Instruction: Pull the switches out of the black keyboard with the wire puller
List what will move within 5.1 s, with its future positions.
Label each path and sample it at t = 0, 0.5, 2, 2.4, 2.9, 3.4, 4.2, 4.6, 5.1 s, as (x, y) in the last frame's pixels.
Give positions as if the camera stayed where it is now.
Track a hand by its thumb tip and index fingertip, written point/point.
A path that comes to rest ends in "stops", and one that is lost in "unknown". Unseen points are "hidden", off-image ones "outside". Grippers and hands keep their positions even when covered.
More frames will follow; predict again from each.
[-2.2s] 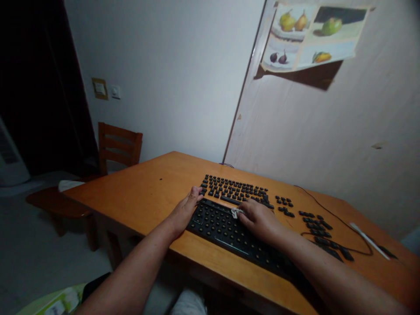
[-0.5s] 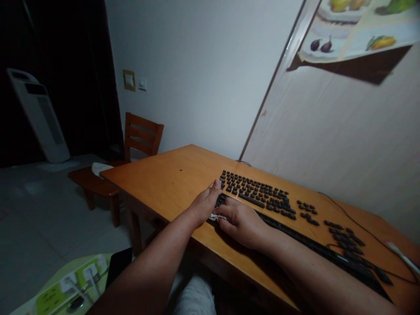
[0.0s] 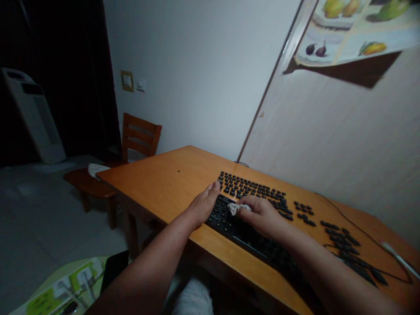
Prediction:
crumpled white wipe: (236, 208) (223, 202) (333, 260) (380, 283) (278, 227) (264, 224) (243, 220) (273, 236) (312, 259)
left hand: (215, 185)/(221, 185) (222, 190)/(222, 185) (227, 193)/(222, 191) (226, 191)/(223, 192) (212, 182)/(219, 186) (218, 187)/(222, 187) (222, 188)/(224, 188) stops
right hand: (238, 210)/(235, 213) (223, 204)/(221, 202) (342, 267)/(332, 262) (396, 290)/(384, 287) (285, 231)/(279, 228) (217, 209)/(214, 205) (248, 229)/(244, 230) (282, 250)/(279, 252) (323, 276)/(317, 276)

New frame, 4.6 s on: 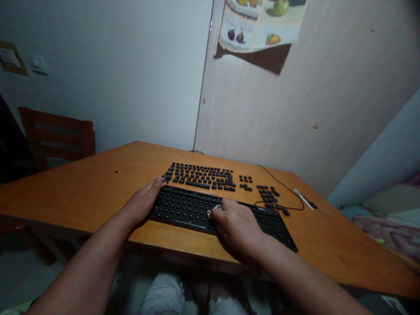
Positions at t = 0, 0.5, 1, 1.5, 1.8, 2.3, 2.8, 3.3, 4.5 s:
crumpled white wipe: (213, 211) (243, 218) (264, 223) (191, 209) (157, 201) (161, 209) (165, 210) (179, 213) (221, 205)
left hand: (159, 180)/(166, 179) (160, 180)/(165, 180) (157, 178)/(165, 180) (148, 176)/(164, 179) (148, 178)/(164, 179) (153, 179)/(167, 179) (164, 195)/(173, 189) stops
right hand: (219, 219)/(218, 222) (248, 228)/(246, 230) (275, 229)/(276, 234) (201, 214)/(195, 213) (163, 208)/(162, 209) (167, 214)/(163, 216) (173, 218)/(168, 216) (187, 220)/(183, 219) (225, 209)/(220, 206)

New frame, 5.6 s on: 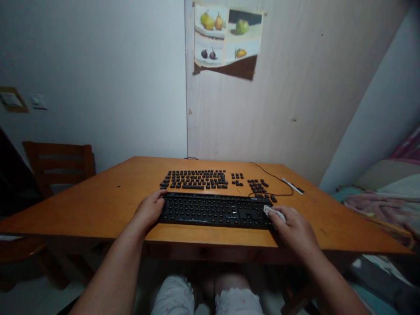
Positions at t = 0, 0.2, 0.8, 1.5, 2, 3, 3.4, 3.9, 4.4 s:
crumpled white wipe: (272, 213) (279, 211) (280, 214) (246, 202) (237, 203) (241, 204) (251, 205) (247, 206) (263, 202)
black keyboard without keycaps: (215, 211) (218, 210) (220, 212) (206, 211) stops
left hand: (163, 200)/(167, 192) (163, 200)/(167, 192) (173, 194)/(171, 187) (230, 233)/(224, 196) (231, 232)/(225, 198) stops
right hand: (271, 213)/(270, 213) (278, 211)/(277, 210) (280, 213)/(277, 214) (248, 203)/(246, 203) (242, 206)/(243, 210) (246, 208)/(246, 211) (252, 205)/(249, 207) (251, 210)/(252, 212) (264, 204)/(261, 205)

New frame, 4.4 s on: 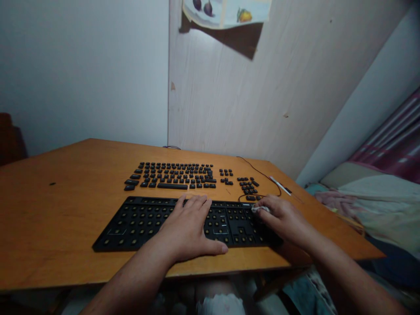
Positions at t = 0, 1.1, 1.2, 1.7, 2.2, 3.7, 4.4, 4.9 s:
crumpled white wipe: (259, 209) (243, 222) (245, 227) (260, 236) (248, 238) (248, 210) (264, 211) (269, 210)
right hand: (260, 211)/(255, 212) (251, 230)/(245, 229) (253, 237)/(246, 238) (261, 239)/(256, 242) (254, 243)/(251, 246) (257, 217)/(250, 217) (266, 215)/(262, 216) (266, 214)/(267, 213)

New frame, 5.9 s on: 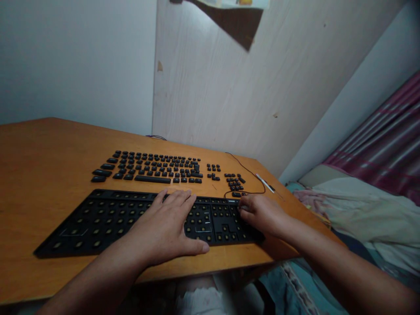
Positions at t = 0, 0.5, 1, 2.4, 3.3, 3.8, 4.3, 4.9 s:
crumpled white wipe: (241, 207) (250, 224) (252, 217) (248, 224) (241, 226) (257, 228) (248, 204) (248, 202)
right hand: (244, 211)/(241, 211) (251, 227)/(248, 226) (251, 221)/(248, 224) (246, 226)/(243, 228) (242, 228)/(238, 228) (254, 230)/(253, 235) (249, 207)/(246, 207) (258, 232)/(254, 230)

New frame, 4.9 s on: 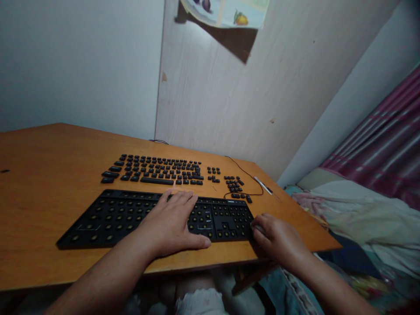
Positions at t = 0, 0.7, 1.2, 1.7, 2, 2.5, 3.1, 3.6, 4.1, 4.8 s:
crumpled white wipe: (247, 203) (248, 201) (225, 198) (228, 199) (228, 199) (228, 199) (213, 206) hidden hidden hidden
left hand: (208, 243)/(198, 198) (208, 245)/(198, 199) (207, 248)/(198, 199) (209, 250)/(199, 199) (208, 235)/(196, 192) (90, 233)/(84, 210) (71, 235)/(86, 217) (72, 235)/(89, 216) (73, 236)/(89, 217) (76, 238)/(89, 218)
right hand: (257, 230)/(253, 229) (245, 202)/(245, 205) (223, 200)/(222, 202) (228, 202)/(225, 202) (227, 201)/(225, 203) (227, 202)/(225, 202) (219, 210)/(212, 210) (203, 208)/(198, 212) (171, 207)/(166, 212) (104, 206)/(101, 207)

